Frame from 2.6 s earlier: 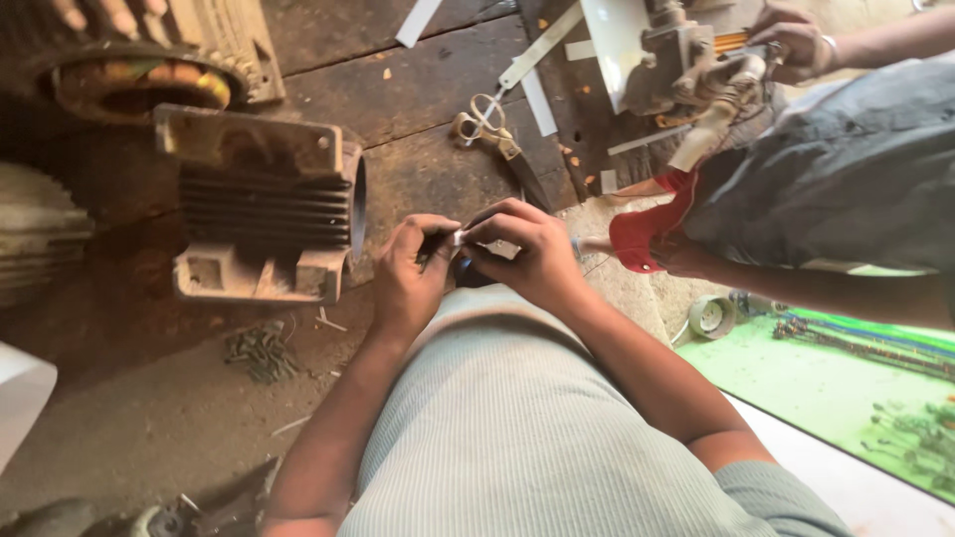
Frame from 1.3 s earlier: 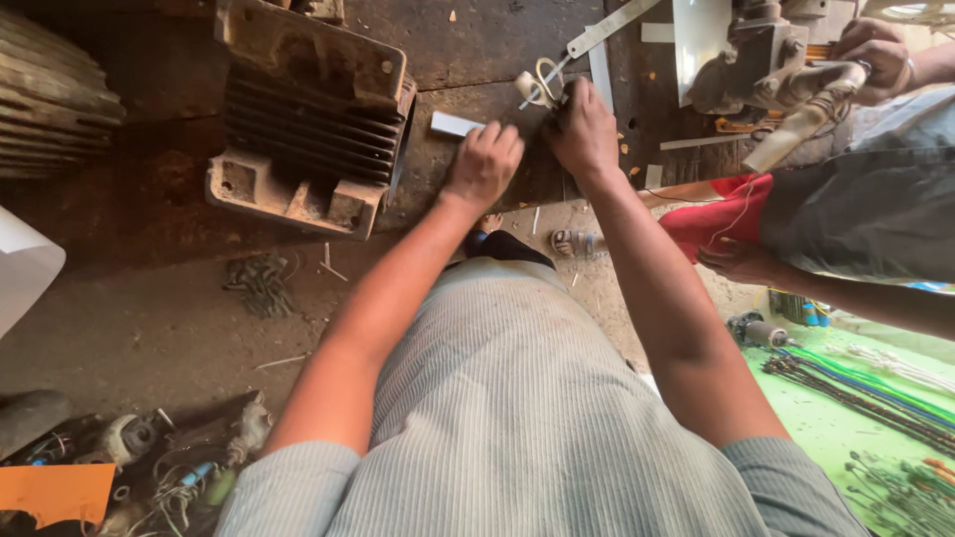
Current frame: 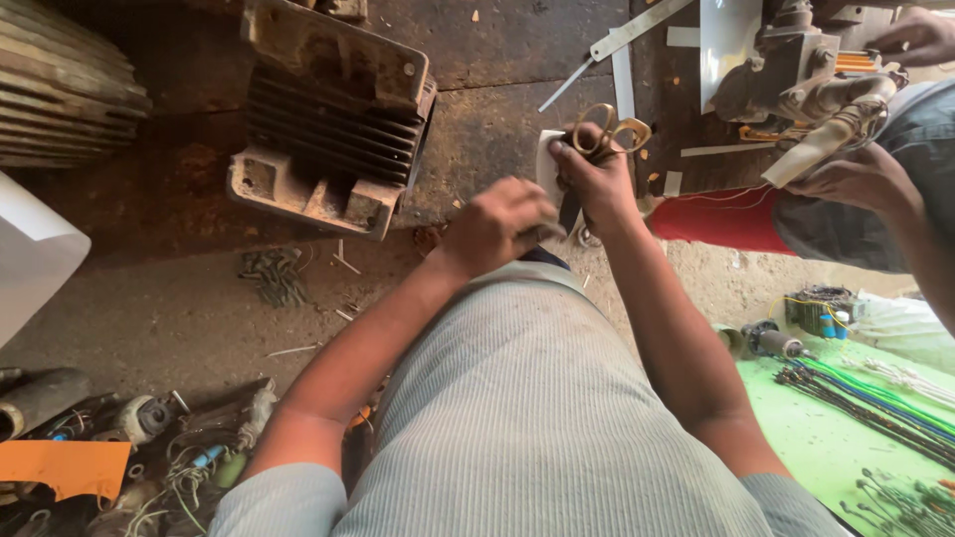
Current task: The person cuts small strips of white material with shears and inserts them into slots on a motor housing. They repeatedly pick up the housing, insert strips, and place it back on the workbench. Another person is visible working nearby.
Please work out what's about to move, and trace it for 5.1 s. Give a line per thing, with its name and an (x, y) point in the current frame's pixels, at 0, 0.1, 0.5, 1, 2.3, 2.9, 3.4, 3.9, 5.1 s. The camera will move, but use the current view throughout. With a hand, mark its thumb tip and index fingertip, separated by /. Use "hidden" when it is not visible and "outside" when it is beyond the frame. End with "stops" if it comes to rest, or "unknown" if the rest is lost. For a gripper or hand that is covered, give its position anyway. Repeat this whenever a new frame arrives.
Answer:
finned motor housing: (334, 122) (334, 122) (334, 122) (334, 122) (334, 122) (334, 122) (334, 122) (347, 140) (357, 137)
brass-handled shears: (591, 167) (606, 162) (585, 161) (555, 177) (563, 130) stops
white insulation strip: (548, 161) (547, 166) (480, 85) (480, 149) (413, 159) (413, 162) (412, 160) hidden hidden
white insulation strip: (624, 81) (624, 81) (624, 81) (624, 81) (624, 81) (624, 81) (624, 81) (624, 81) (609, 104)
left hand: (549, 220)/(547, 205) (548, 179)/(536, 159) (534, 121)/(532, 115) (501, 195)/(516, 169) (419, 244)/(416, 241) (380, 262)/(376, 259) (323, 249)/(313, 243) (248, 168)/(252, 153) (255, 155)/(292, 141)
right hand: (555, 149)/(559, 145) (561, 151)/(567, 144) (557, 136)/(569, 132) (543, 172)/(541, 157) (406, 163)/(406, 145) (410, 169)/(417, 128) (421, 174)/(420, 159) (428, 165)/(416, 148) (614, 180)/(619, 141)

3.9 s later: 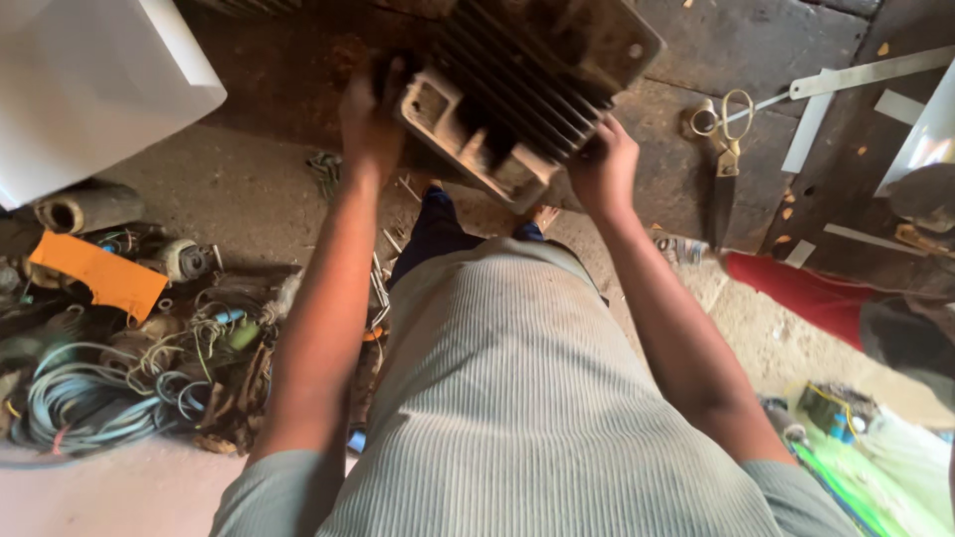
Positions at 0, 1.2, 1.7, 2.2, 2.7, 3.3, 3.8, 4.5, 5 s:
finned motor housing: (525, 92) (502, 80) (530, 75) stops
white insulation strip: (807, 128) (787, 147) (756, 219) (692, 254) (679, 238) (640, 222) (648, 230) (713, 301) (705, 282)
left hand: (399, 77)/(405, 62) (402, 62)/(437, 58) (545, 244)/(540, 230) (668, 226)/(683, 205) (683, 226)/(687, 207) (648, 223)/(649, 195) (651, 228)/(651, 187) (653, 246)/(664, 238) (692, 236)/(692, 225)
right hand: (571, 140)/(570, 119) (742, 224)/(769, 188) (768, 229)/(783, 217) (691, 239)/(700, 229) (698, 212)/(713, 219) (669, 226)/(673, 211) (681, 256)/(701, 229) (652, 270)/(670, 264) (692, 248)/(703, 237)

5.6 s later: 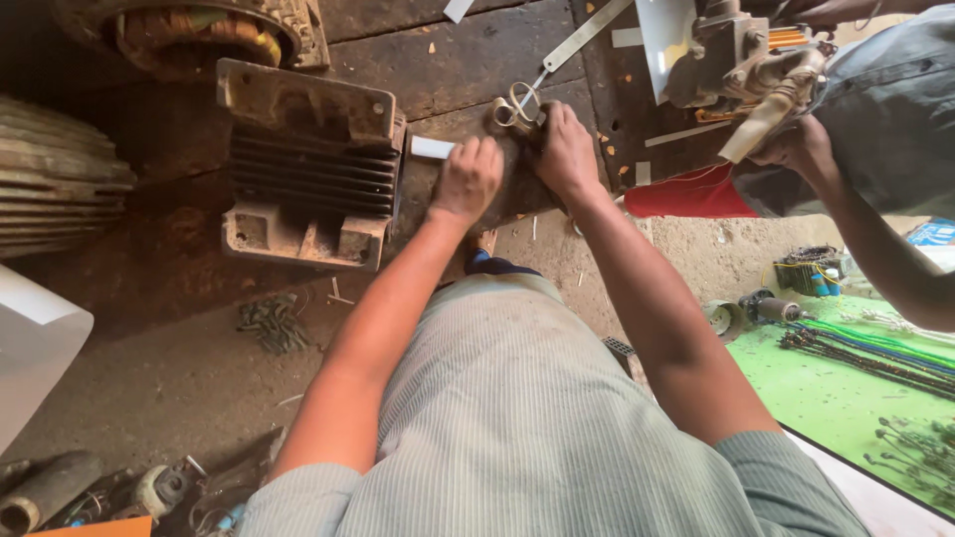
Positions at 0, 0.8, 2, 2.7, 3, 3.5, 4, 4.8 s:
brass-handled shears: (534, 131) (530, 156) (559, 165) (549, 161) (526, 181) (532, 154) (547, 137) (547, 137)
white insulation strip: (436, 148) (455, 155) (514, 174) (436, 153) (454, 163) (451, 160) (487, 183) (425, 198)
left hand: (491, 158)/(490, 158) (487, 192)/(492, 174) (514, 180)/(506, 172) (499, 158)/(497, 164) (485, 210)/(493, 178) (493, 194)/(500, 180) (469, 174)/(465, 162) (383, 298)/(377, 290)
right hand: (526, 140)/(544, 106) (516, 150)/(512, 140) (518, 164)/(523, 153) (534, 148)/(547, 141) (515, 175)/(518, 164) (517, 147)/(519, 132) (489, 201)/(488, 163) (382, 207)/(379, 189)

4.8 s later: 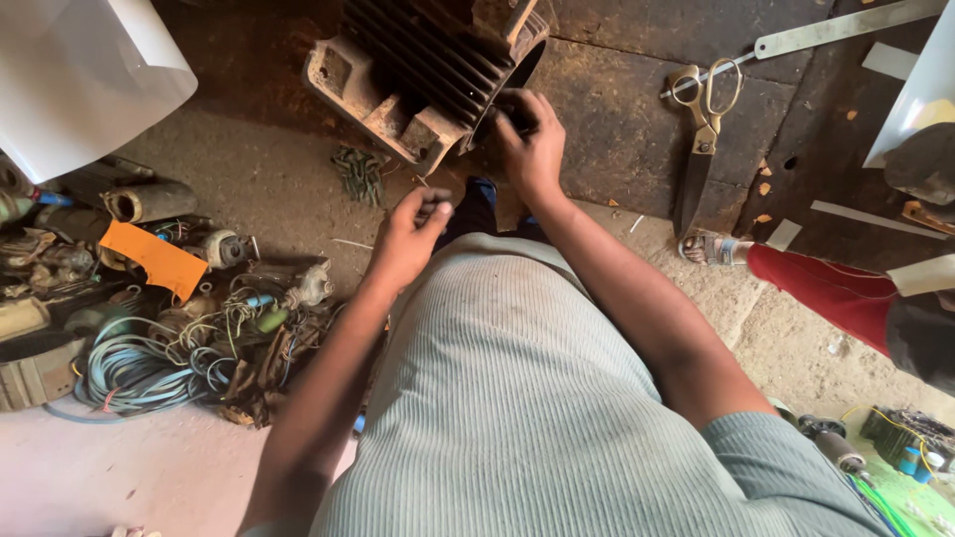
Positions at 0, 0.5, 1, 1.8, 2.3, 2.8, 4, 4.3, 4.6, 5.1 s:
finned motor housing: (425, 72) (425, 72) (425, 72) (431, 62) (422, 49) (418, 45) (433, 40) stops
white insulation strip: (541, 129) (507, 119) (507, 116) hidden hidden hidden hidden hidden hidden hidden
white insulation strip: hidden hidden hidden hidden hidden hidden (568, 217) (569, 202) (556, 220) (576, 179)
left hand: (448, 206)/(448, 195) (421, 203)/(420, 197) (336, 113)/(334, 89) (366, 77)/(369, 62) (381, 68)/(374, 24) (344, 50)/(329, 26) (576, 187)/(581, 167) (565, 183)/(575, 172) (580, 177)/(586, 157) (555, 208)/(561, 181)
right hand: (497, 117)/(504, 95) (501, 134)/(519, 92) (514, 138)/(522, 115) (503, 110)/(513, 75) (856, 45)/(911, 42) (641, 12)/outside (583, 220)/(601, 200) (566, 219)/(590, 201) (593, 189)/(608, 177) (570, 213)/(586, 203)

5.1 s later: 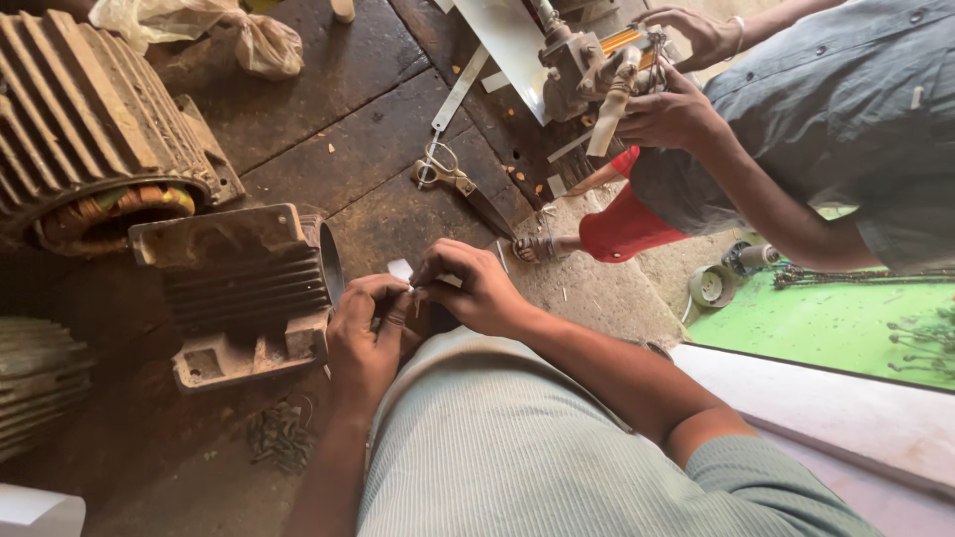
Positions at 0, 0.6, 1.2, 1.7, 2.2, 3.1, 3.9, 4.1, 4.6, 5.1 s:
brass-handled shears: (463, 183) (463, 183) (463, 183) (463, 183) (460, 185) (483, 238) (470, 214) (471, 200) (473, 191) (488, 210)
white insulation strip: (401, 274) (416, 299) (418, 288) (436, 302) (378, 222) (387, 221) (399, 202) (398, 202) (381, 220) (438, 231)
thin white offcut: (428, 158) (428, 158) (428, 158) (428, 158) (428, 158) (428, 158) (428, 158) (428, 158) (444, 176) (427, 187)
left hand: (409, 300)/(396, 284) (414, 297)/(411, 281) (419, 277)/(416, 267) (426, 264)/(421, 261) (429, 228)/(427, 224) (431, 256)/(425, 228) (437, 232)/(439, 213) (442, 237)/(438, 213) (431, 208)/(439, 198) (430, 211)/(420, 207)
right hand: (422, 294)/(422, 280) (435, 297)/(430, 278) (429, 273)/(430, 259) (443, 266)/(443, 257) (455, 189)/(461, 166) (466, 260)/(449, 207) (464, 208)/(456, 200) (453, 205)/(448, 197) (458, 193)/(460, 194) (443, 208)/(443, 202)

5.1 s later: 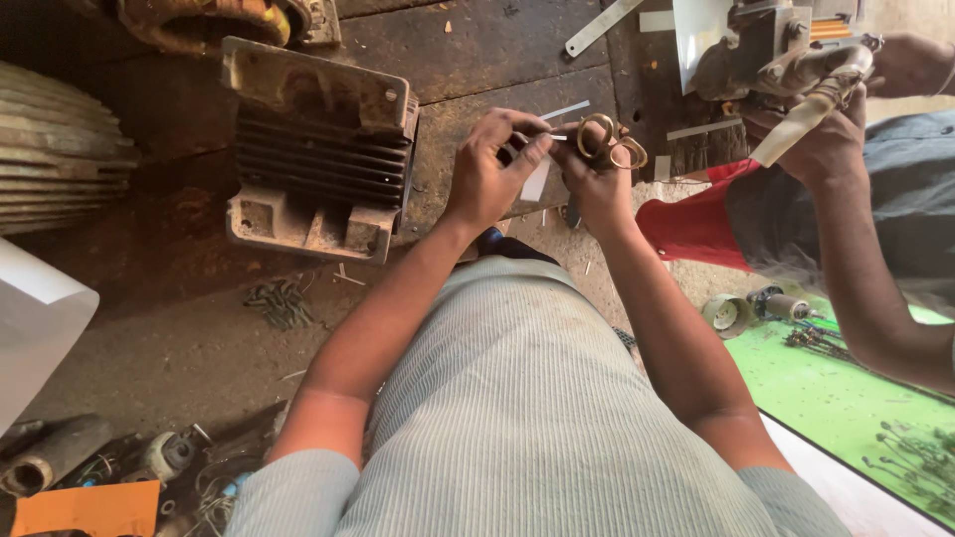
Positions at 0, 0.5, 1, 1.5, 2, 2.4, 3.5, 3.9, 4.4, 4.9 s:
finned motor housing: (319, 155) (319, 155) (319, 155) (319, 155) (319, 155) (319, 155) (328, 176) (325, 174) (327, 176) (320, 162)
brass-handled shears: (597, 167) (551, 157) (550, 156) (572, 103) (564, 108) stops
white insulation strip: (539, 169) (467, 136) (469, 140) (462, 168) (453, 203) hidden hidden hidden hidden hidden
left hand: (544, 145)/(533, 135) (512, 173)/(513, 161) (509, 174)/(510, 161) (500, 136)/(506, 125) (436, 218)/(412, 201) (401, 308)/(392, 303) (174, 199)/(195, 183) (217, 190)/(224, 173) (232, 184)/(230, 166) (272, 203)/(248, 188)
right hand: (553, 146)/(555, 139) (538, 156)/(547, 139) (539, 147)/(536, 134) (554, 130)/(572, 90) (463, 215)/(454, 186) (381, 194)/(380, 185) (385, 198)/(387, 173) (387, 194)/(386, 169) (395, 195)/(394, 164) (423, 233)/(415, 208)

